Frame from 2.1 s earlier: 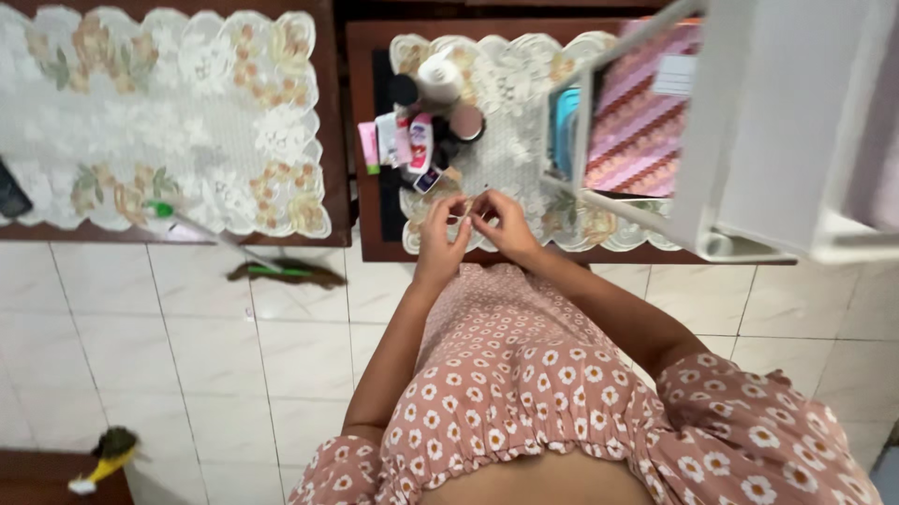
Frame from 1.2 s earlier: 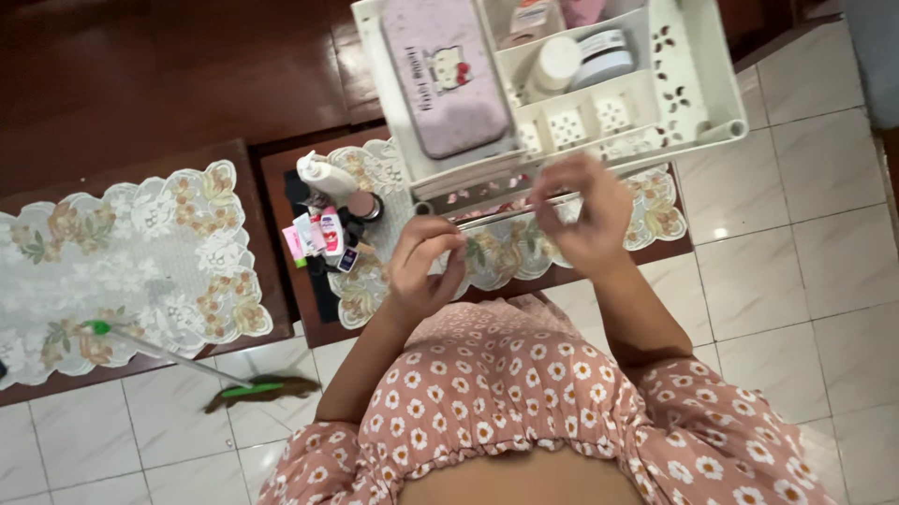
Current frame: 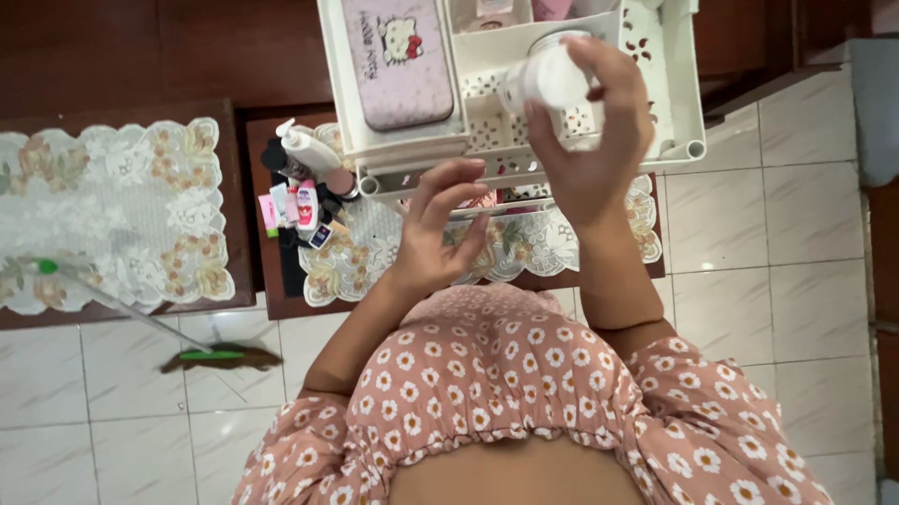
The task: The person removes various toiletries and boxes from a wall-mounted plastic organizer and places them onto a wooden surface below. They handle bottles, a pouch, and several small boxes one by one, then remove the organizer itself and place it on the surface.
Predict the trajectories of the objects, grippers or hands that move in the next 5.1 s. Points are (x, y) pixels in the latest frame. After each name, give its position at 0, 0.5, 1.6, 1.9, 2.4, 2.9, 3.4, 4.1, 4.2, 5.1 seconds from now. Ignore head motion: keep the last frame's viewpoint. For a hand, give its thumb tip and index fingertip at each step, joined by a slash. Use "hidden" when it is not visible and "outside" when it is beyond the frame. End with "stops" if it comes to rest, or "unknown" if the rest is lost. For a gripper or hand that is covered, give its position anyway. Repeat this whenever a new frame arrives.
small white bottle: (542, 81) (380, 264) (272, 300) (286, 281) (290, 273) (289, 277) (251, 268) stops
round white cream jar: (559, 42) (559, 42) (559, 42) (559, 42) (559, 42) (559, 42) (559, 42) (559, 42) (559, 42) (445, 127)
left hand: (489, 217)/(485, 189) (419, 280)/(373, 232) (297, 308)/(271, 292) (303, 292)/(289, 280) (309, 289)/(300, 279) (309, 290)/(301, 279) (274, 275)/(266, 263) (297, 229)/(289, 224) (310, 231)/(300, 225) (418, 236)/(415, 213)
right hand: (530, 98)/(574, 48) (382, 292)/(368, 232) (281, 310)/(263, 289) (295, 289)/(278, 275) (309, 275)/(289, 268) (302, 281)/(292, 275) (276, 272)/(270, 261) (299, 277)/(293, 266) (321, 278)/(316, 267) (440, 147)/(437, 115)

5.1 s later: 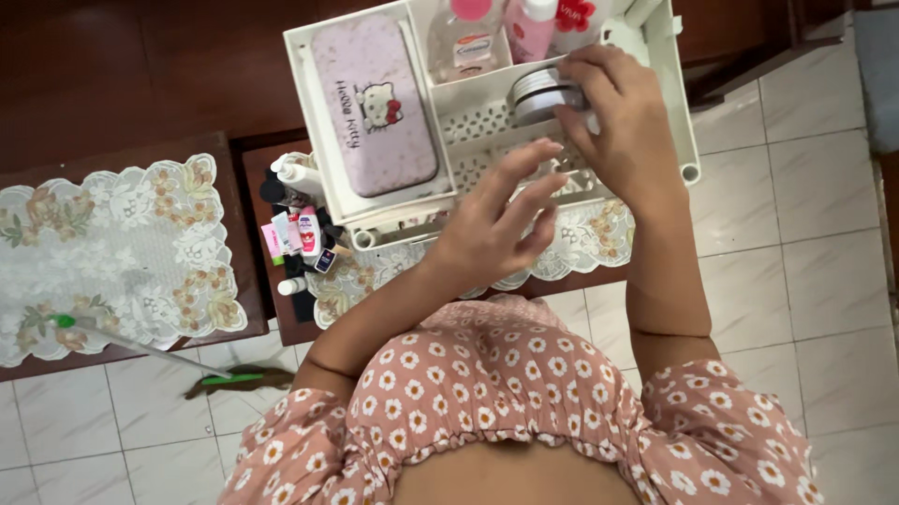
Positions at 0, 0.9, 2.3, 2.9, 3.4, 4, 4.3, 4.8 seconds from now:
round white cream jar: (546, 95) (476, 108) (231, 376) (274, 334) (302, 297) (287, 287) (280, 280) (267, 271)
left hand: (547, 212)/(558, 181) (493, 194)/(477, 142) (305, 360)/(248, 335) (323, 342)/(290, 320) (327, 336)/(327, 331) (321, 329)/(326, 327) (319, 321)/(323, 318) (315, 290)/(315, 288)
right hand: (561, 111)/(566, 70) (498, 135)/(487, 77) (294, 323)/(283, 305) (323, 318)/(327, 314) (332, 296)/(343, 286) (322, 288)/(329, 278) (321, 283)/(322, 275) (336, 269)/(333, 267)

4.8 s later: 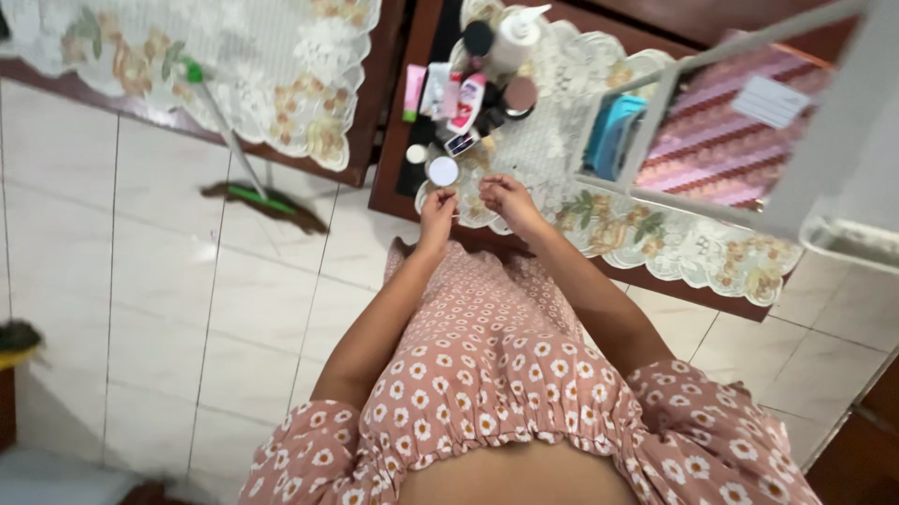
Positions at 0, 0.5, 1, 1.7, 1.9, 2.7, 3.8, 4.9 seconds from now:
white lotion bottle with red flower: outside outside outside outside outside outside outside (703, 287)
left hand: (456, 196)/(455, 192) (514, 191)/(512, 187) (664, 217)/(665, 213) outside outside outside outside (602, 266)/(615, 215)
right hand: (490, 186)/(485, 180) (573, 214)/(572, 210) (783, 301)/(797, 294) outside outside outside outside (659, 290)/(659, 222)

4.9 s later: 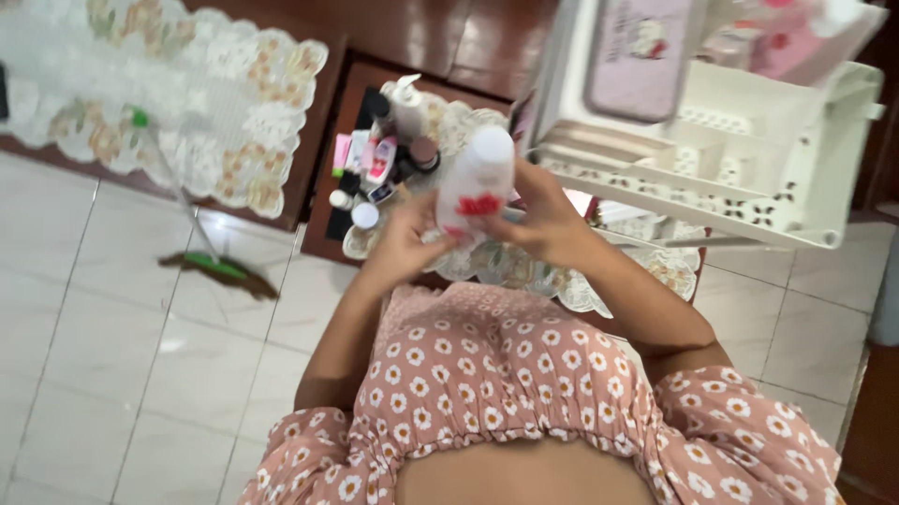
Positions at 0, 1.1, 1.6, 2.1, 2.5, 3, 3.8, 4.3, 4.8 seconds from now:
white lotion bottle with red flower: (475, 185) (378, 211) (372, 210) (372, 210) (372, 196) stops
pink bottle with white cap: (789, 39) (789, 39) (789, 39) (789, 39) (789, 39) (789, 39) (789, 39) (789, 39) (704, 46)
left hand: (462, 241)/(465, 200) (362, 245)/(362, 231) (374, 262)/(375, 254) (374, 263)/(376, 255) (382, 255)/(382, 247) (373, 203)/(375, 192) (559, 209)/(575, 186) (634, 186)/(657, 129) (626, 179)/(639, 121)
right hand: (477, 223)/(465, 170) (388, 232)/(388, 212) (388, 233)/(380, 215) (391, 232)/(380, 213) (386, 232)/(379, 211) (390, 210)/(388, 182) (580, 209)/(595, 188) (671, 122)/(706, 88) (651, 86)/(697, 42)

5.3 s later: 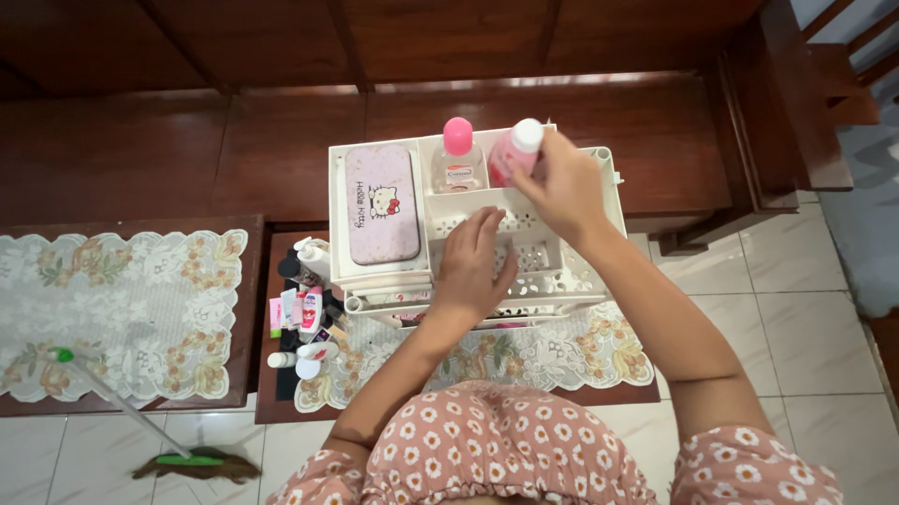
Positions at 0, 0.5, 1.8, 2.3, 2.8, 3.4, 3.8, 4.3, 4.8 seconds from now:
pink bottle with white cap: (515, 153) (560, 205) (304, 351) (319, 323) (308, 305) (312, 308) (296, 308) stops
left hand: (512, 253)/(500, 211) (505, 272)/(487, 230) (301, 383)/(288, 367) (315, 395)/(309, 381) (330, 375)/(326, 363) (331, 372)/(330, 361) (331, 362)/(327, 349) (334, 328)/(329, 311) (353, 300)/(347, 280)
right hand: (509, 166)/(525, 139) (558, 208)/(575, 176) (366, 358)/(360, 338) (377, 343)/(373, 329) (369, 340)/(365, 325) (375, 347)/(367, 332) (368, 341)/(363, 322) (354, 329)/(348, 308) (416, 312)/(406, 296)

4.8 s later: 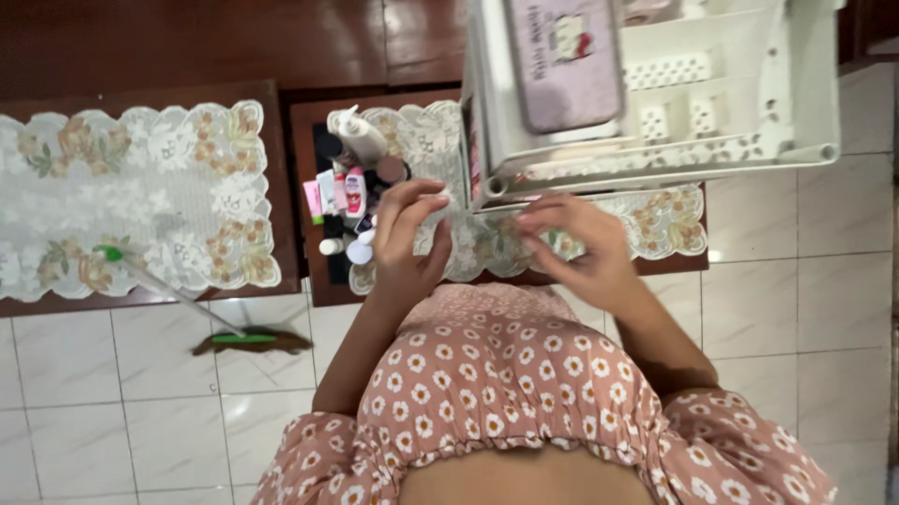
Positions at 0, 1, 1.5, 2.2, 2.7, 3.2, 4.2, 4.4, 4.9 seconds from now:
clear baby oil bottle with pink cap: (652, 10) (652, 10) (529, 1) outside (497, 123) (396, 207) (390, 248) stops
left hand: (447, 220)/(442, 199) (590, 62)/outside (576, 57)/outside (519, 32)/outside (493, 155)/(452, 85) (401, 232)/(378, 182) (400, 266)/(386, 244) (404, 260)/(395, 243) (403, 255)/(396, 241)
right hand: (529, 239)/(522, 222) (568, 22)/outside (519, 33)/outside outside (504, 149)/(503, 70) (408, 231)/(390, 180) (396, 256)/(382, 238) (398, 253)/(386, 238) (400, 250)/(385, 238)

